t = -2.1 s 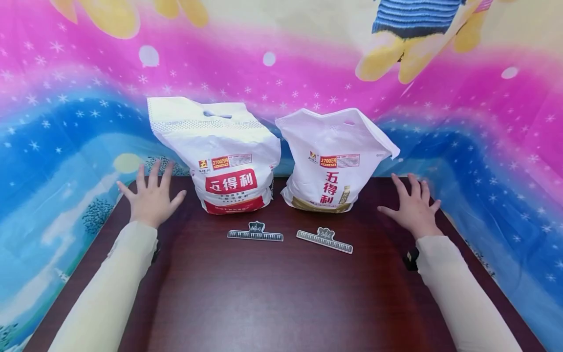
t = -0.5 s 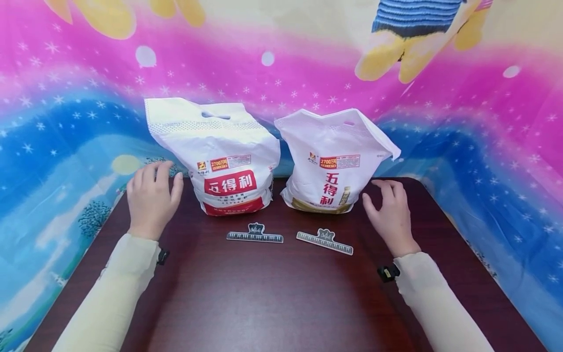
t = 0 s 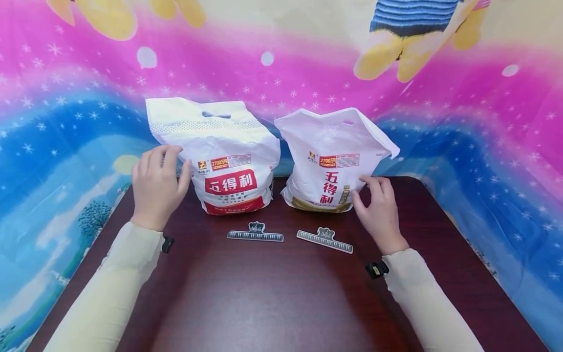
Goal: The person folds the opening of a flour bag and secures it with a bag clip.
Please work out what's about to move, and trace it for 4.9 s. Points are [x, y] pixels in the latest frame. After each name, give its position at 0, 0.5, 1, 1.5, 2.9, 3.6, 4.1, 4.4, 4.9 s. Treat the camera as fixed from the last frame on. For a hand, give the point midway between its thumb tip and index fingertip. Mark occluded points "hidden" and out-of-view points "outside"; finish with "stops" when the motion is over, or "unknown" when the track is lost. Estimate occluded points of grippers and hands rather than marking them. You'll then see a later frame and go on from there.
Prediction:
left hand: [185, 155] [198, 141] [207, 133] [215, 123] [227, 107] [224, 108] [220, 102] [226, 102] [226, 108]
right hand: [361, 186] [349, 182] [332, 177] [314, 168] [278, 164] [277, 162] stops

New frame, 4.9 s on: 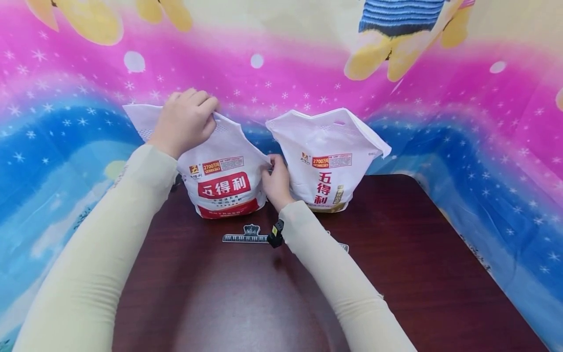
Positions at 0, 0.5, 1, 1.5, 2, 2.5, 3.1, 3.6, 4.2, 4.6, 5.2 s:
left hand: [216, 111] [214, 117] [212, 121] [210, 120] [205, 118] [224, 121] [246, 146] [243, 150] [239, 149] [229, 145] [222, 135]
right hand: [266, 162] [267, 157] [262, 153] [256, 155] [257, 156] [257, 156] [256, 158] [253, 156] [252, 157] [257, 161] [259, 162]

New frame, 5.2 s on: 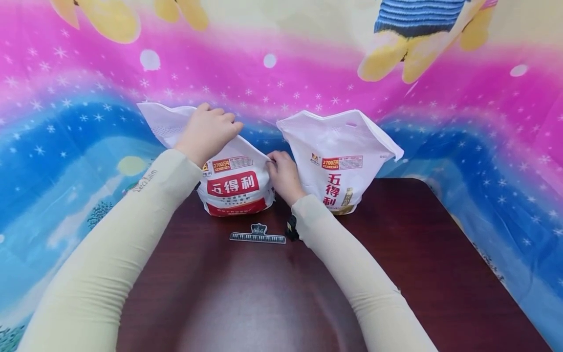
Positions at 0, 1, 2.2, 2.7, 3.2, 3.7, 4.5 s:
left hand: [234, 134] [217, 128] stops
right hand: [268, 161] [269, 162] [269, 165] [264, 182] [259, 198] [257, 216] [257, 227]

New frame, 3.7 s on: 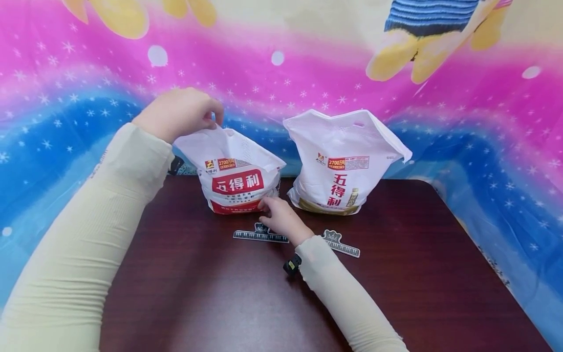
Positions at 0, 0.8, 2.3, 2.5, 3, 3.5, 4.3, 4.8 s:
right hand: [261, 214] [261, 226] [258, 228] [256, 227] [255, 231] [254, 233] [255, 230] [258, 225]

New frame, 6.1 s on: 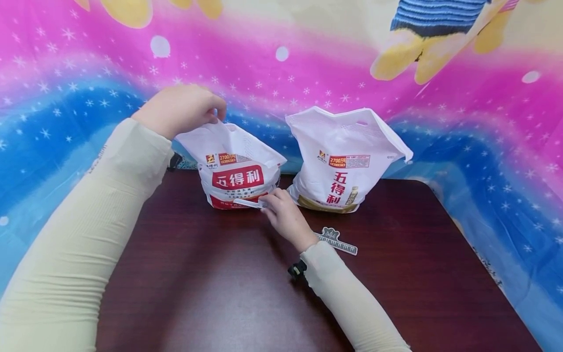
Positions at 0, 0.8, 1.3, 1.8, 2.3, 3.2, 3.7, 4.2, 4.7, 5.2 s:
black piano-key bag clip: [259, 205] [262, 196] [265, 189] [269, 181] [275, 173] [276, 159] [274, 147] [273, 146] [271, 142] [267, 142]
right hand: [263, 206] [267, 198] [272, 192] [276, 183] [282, 175] [284, 159] [283, 147] [281, 144] [280, 139] [277, 138]

